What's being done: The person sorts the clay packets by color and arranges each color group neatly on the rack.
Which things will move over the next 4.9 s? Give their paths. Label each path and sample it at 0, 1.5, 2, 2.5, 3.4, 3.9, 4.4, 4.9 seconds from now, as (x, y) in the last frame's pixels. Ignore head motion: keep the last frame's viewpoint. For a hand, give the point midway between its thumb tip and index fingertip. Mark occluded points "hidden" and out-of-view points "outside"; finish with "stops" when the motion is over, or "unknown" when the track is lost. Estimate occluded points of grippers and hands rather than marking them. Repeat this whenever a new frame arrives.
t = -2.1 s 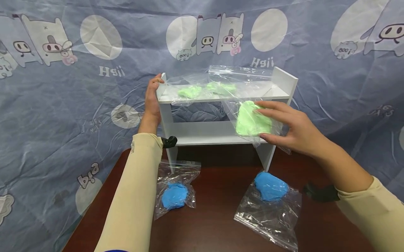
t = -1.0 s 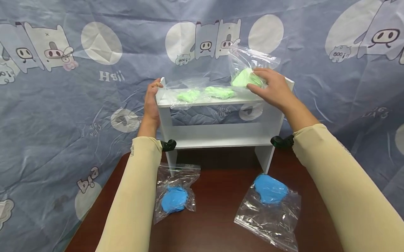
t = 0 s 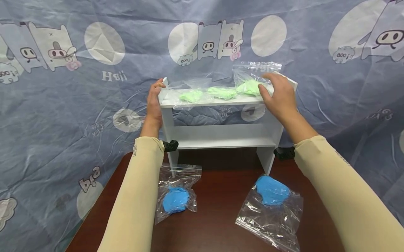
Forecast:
right hand: (267, 80) (290, 106) (289, 128) (288, 148) (283, 176) (286, 183) (283, 188) (281, 191)

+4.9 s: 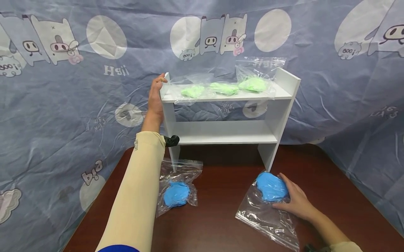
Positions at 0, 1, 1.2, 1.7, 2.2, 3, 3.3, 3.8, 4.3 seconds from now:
blue clay packet: (270, 194) (272, 193) (272, 194) (271, 194) (266, 192) (260, 168) (257, 154) (249, 137) (247, 132)
right hand: (281, 188) (281, 190) (281, 190) (281, 191) (276, 187) (272, 164) (271, 152) (261, 134) (259, 127)

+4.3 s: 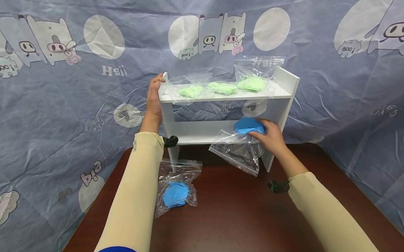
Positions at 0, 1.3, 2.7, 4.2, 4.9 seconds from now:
left hand: (167, 83) (167, 83) (167, 83) (166, 83) (158, 94)
right hand: (258, 126) (262, 118) (302, 77) (295, 75) (292, 76)

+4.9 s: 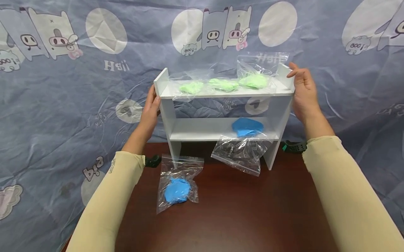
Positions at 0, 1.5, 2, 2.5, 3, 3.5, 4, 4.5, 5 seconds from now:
blue clay packet: (178, 189) (178, 189) (180, 191) (180, 191) (180, 189) (180, 186) (181, 177) (185, 161) (194, 147)
left hand: (161, 90) (183, 191) (183, 192) (183, 192) (184, 191) (184, 187) (184, 179) (187, 164) (196, 149)

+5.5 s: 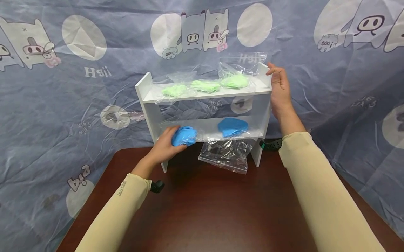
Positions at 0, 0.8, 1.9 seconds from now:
blue clay packet: (185, 136) (192, 130) (192, 130)
left hand: (187, 136) (195, 129) (190, 129)

